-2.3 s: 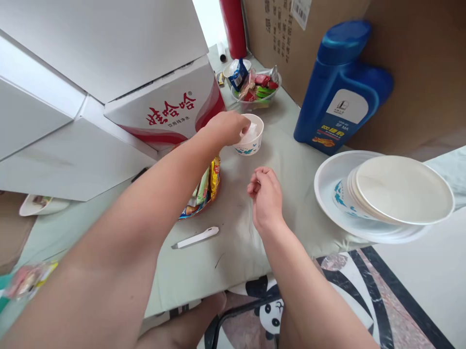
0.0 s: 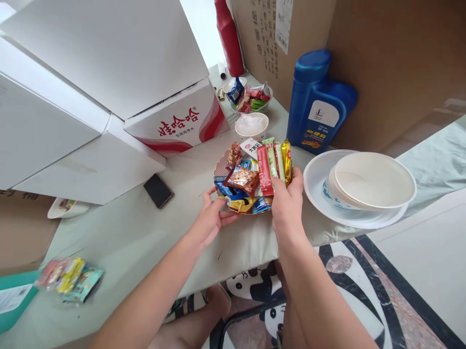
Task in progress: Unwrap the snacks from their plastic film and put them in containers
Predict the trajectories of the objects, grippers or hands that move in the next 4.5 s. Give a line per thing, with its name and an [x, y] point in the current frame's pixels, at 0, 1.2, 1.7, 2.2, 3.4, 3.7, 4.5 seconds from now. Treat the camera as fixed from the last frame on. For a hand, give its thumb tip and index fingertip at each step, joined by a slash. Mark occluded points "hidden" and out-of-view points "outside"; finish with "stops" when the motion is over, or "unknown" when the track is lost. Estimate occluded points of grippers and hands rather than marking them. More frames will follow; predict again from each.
brown bowl full of snacks: [253, 176] [259, 146] [255, 142] [252, 131] [251, 119] [253, 115] [253, 115]
right hand: [276, 177]/[293, 163] [263, 181]/[271, 164] [254, 169]/[272, 155] [260, 162]/[274, 150] [252, 168]/[254, 161] [234, 180]/[236, 175] [104, 263]/[112, 252]

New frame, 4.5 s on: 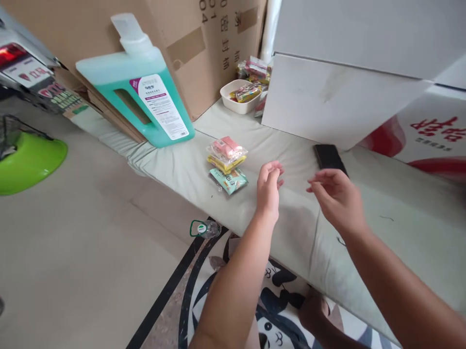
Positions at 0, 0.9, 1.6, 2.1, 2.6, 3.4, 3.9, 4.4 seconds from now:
white rectangular tub: [241, 97] [236, 99] [248, 129] [299, 175] [351, 217] [368, 209] stops
red and yellow snack bars: [248, 93] [242, 94] [246, 123] [306, 171] [375, 213] [362, 204] [324, 188] [288, 173]
wrapped pink and yellow candy bundle: hidden hidden hidden [291, 174] [339, 215] [360, 213] [321, 200] [285, 188]
left hand: [279, 169]/[280, 165] [251, 159]/[255, 152] [264, 165]/[272, 168] [271, 167]/[274, 172] [328, 200]/[331, 196] [294, 183]/[300, 186] [274, 172]/[277, 177] [294, 175]/[283, 171]
right hand: [311, 184]/[314, 179] [236, 112]/[236, 113] [252, 147]/[255, 152] [306, 202]/[307, 207] [377, 238]/[377, 226] [346, 213]/[356, 191] unknown

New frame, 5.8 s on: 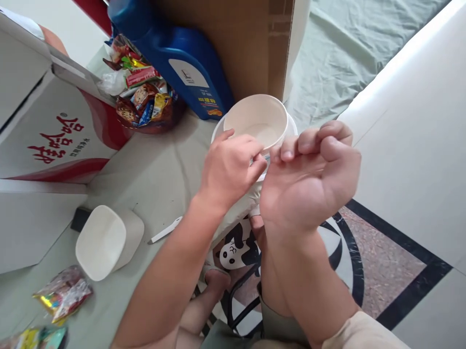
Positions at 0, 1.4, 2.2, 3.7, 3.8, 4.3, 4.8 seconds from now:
red and yellow snack bars: [69, 296] [69, 296] [69, 296] [135, 280] [142, 275] [123, 267] [124, 266]
white paper cup with blue print: [255, 124] outside [73, 276] [77, 273] stops
white utility knife: [166, 231] [166, 231] [166, 231] [132, 269] [141, 269] [122, 290] [84, 344]
clear plastic film sheet: hidden hidden [39, 327] [106, 305] [115, 296] [97, 288] [98, 287]
left hand: [262, 154]/[259, 169] [46, 319]/[42, 309] [105, 276]/[95, 272] [139, 317]/[88, 298] [150, 301]/[110, 288] [116, 304]/[106, 297] [113, 306]/[116, 302]
right hand: [326, 136]/[302, 132] [143, 258]/[128, 245] [157, 240]/[146, 224] [119, 280]/[132, 261] [130, 278]/[134, 258] [112, 278]/[124, 267] [84, 322]/[123, 315]

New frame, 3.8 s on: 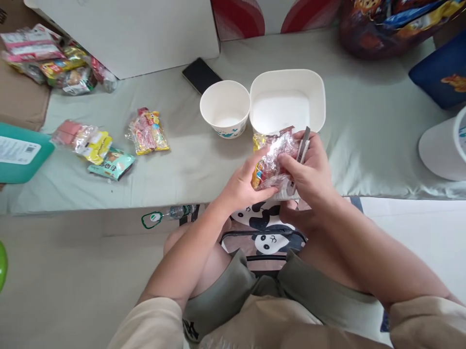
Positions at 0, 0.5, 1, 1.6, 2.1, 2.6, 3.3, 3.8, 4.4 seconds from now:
red and yellow snack bars: [275, 161] [256, 140] [256, 139] [201, 139] [253, 174] [253, 180] [231, 159] [242, 168] [250, 175]
white utility knife: [301, 155] [302, 159] [277, 175] [272, 164] [302, 159] stops
clear plastic film sheet: [277, 158] [259, 137] [258, 137] [201, 134] [256, 173] [267, 158] [228, 146] [254, 161] [265, 170]
left hand: [277, 187]/[273, 147] [263, 165]/[263, 152] [258, 165]/[260, 164] [194, 152]/[175, 128] [247, 187]/[253, 157] [259, 183]/[256, 169] [225, 147]/[220, 141] [235, 151]/[231, 151] [245, 155]/[243, 159]
right hand: [276, 154]/[291, 140] [301, 139]/[290, 141] [270, 155]/[266, 179] [270, 170]/[274, 173] [269, 178]/[271, 164] [302, 145]/[303, 140] [262, 200]/[267, 207] [268, 175]/[274, 187] [268, 170]/[274, 158]

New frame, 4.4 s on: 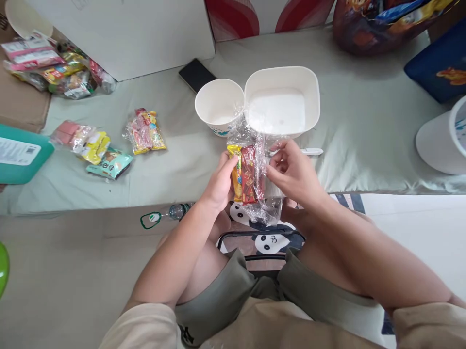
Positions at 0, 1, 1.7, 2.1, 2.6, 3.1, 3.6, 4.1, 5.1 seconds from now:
red and yellow snack bars: [246, 173] [240, 182] [239, 179] [251, 178] [249, 178] [249, 175] [262, 170] [328, 107] [281, 108]
clear plastic film sheet: [260, 167] [231, 182] [226, 182] [229, 184] [215, 185] [221, 184] [203, 188] [220, 166] [219, 169]
left hand: [240, 152]/[239, 156] [190, 187]/[191, 188] [213, 164]/[209, 174] [218, 157]/[220, 164] [199, 152]/[202, 158] [204, 156]/[215, 158] [179, 153]/[182, 156] [199, 148]/[196, 150] [180, 156]/[174, 168]
right hand: [263, 167]/[269, 154] [270, 170]/[269, 167] [233, 199]/[245, 168] [239, 190]/[245, 158] [239, 188]/[246, 156] [241, 192]/[246, 151] [246, 186]/[254, 149] [311, 100]/[324, 96] [290, 125]/[287, 112]

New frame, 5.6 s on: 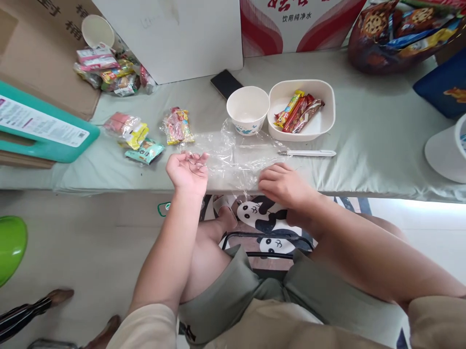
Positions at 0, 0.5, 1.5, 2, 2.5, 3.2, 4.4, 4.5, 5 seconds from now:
clear plastic film sheet: [233, 163] [244, 170] [253, 163] [252, 164] [264, 169] [258, 175] [255, 171] [256, 169] [258, 164]
left hand: [188, 154]/[185, 157] [200, 142]/[206, 153] [206, 150]/[209, 158] [211, 165]/[210, 172] [231, 185]/[227, 164] [216, 164]/[213, 172] [213, 166]/[208, 170] [212, 166]/[208, 170] [209, 139]/[206, 147]
right hand: [261, 190]/[257, 190] [269, 192]/[270, 195] [299, 175]/[288, 165] [306, 176]/[295, 192] [316, 148]/[311, 159] [301, 160]/[304, 167] [300, 157]/[295, 162] [305, 154]/[300, 159] [312, 153]/[309, 157]

